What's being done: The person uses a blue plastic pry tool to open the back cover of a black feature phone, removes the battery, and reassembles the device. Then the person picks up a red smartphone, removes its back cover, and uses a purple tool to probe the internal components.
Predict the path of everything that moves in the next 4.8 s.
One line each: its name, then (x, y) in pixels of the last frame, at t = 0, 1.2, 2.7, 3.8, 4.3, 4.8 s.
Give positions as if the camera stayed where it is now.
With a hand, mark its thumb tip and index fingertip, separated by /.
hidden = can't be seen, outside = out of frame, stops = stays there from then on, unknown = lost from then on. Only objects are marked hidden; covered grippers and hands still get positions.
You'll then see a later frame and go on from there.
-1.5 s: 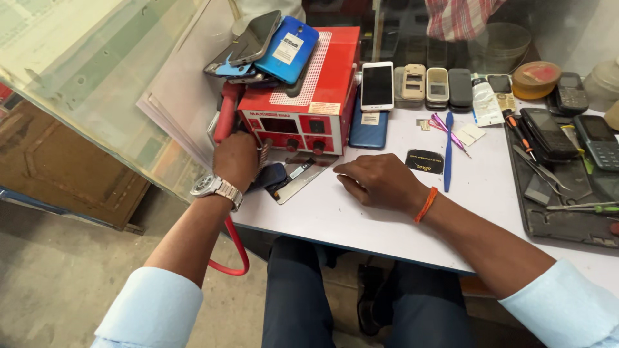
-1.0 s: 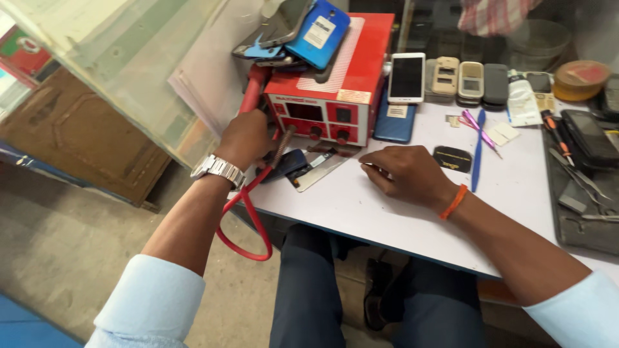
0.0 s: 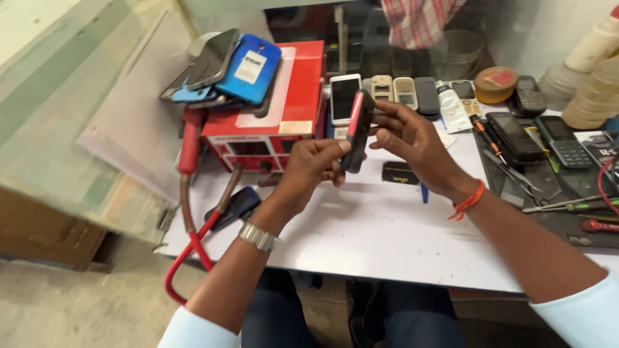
red feature phone: (356, 130) (401, 128) (375, 125) (386, 127) (392, 130) (383, 122)
black phone back cover: (363, 132) (406, 127) (379, 133) (397, 104) (402, 103) (447, 124)
left hand: (348, 146)/(355, 155) (382, 108)/(425, 129) (371, 103)/(383, 115) (376, 109)/(391, 109) (376, 110)/(408, 121) (362, 107)/(400, 116)
right hand: (380, 133)/(371, 105) (426, 112)/(413, 104) (390, 161)/(390, 142) (420, 131)/(409, 103) (412, 123)/(413, 112) (447, 127)/(457, 125)

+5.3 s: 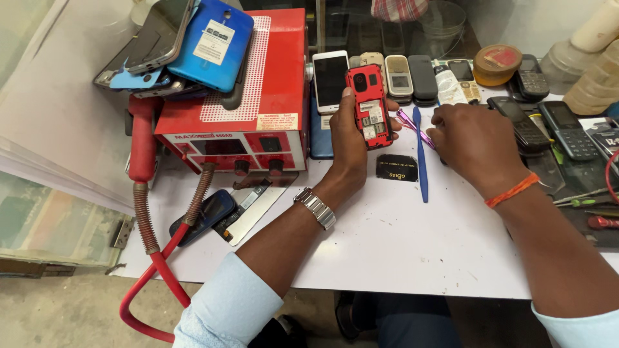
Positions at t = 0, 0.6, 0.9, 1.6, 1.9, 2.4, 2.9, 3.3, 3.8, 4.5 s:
red feature phone: (369, 106) (378, 105) (378, 104) (378, 107) (379, 107) (384, 111) (389, 112) stops
purple screwdriver: (417, 130) (418, 125) (436, 111) (447, 101) (435, 103) (428, 74) (396, 94) (434, 80) (459, 91) (442, 115)
blue plastic pry tool: (421, 155) (411, 154) (422, 139) (407, 132) stops
left hand: (347, 90)/(389, 99) (351, 87)/(396, 99) (351, 89)/(395, 100) (353, 91)/(397, 104) (354, 92)/(397, 101) (360, 93)/(401, 101) (367, 94)/(403, 106) stops
right hand: (430, 134)/(439, 128) (423, 138)/(441, 140) (441, 119)/(463, 123) (460, 112)/(467, 119) (449, 109)/(453, 105) (433, 102)/(422, 90) (413, 112)/(406, 98) (482, 75)/(461, 69) (455, 85)/(455, 81) (426, 108)/(434, 108)

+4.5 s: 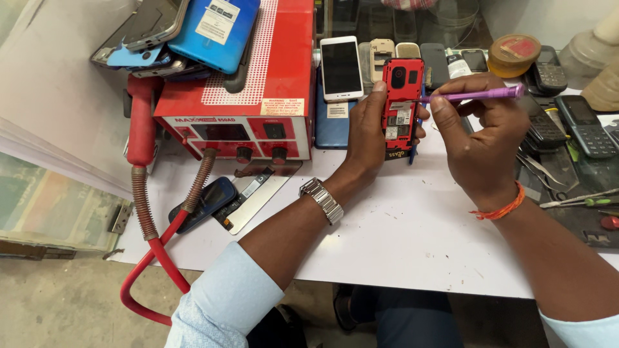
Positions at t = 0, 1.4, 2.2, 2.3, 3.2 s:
red feature phone: (401, 102) (394, 97) (389, 97) (390, 97) (400, 101)
purple screwdriver: (472, 96) (470, 108) (474, 119) (477, 118) (497, 104)
left hand: (377, 82)/(417, 94) (370, 82)/(411, 90) (362, 79)/(414, 72) (363, 79)/(415, 73) (373, 79)/(425, 79)
right hand: (437, 98)/(446, 98) (436, 106)/(442, 115) (459, 103)/(452, 132) (464, 100)/(452, 127) (486, 87)/(464, 112)

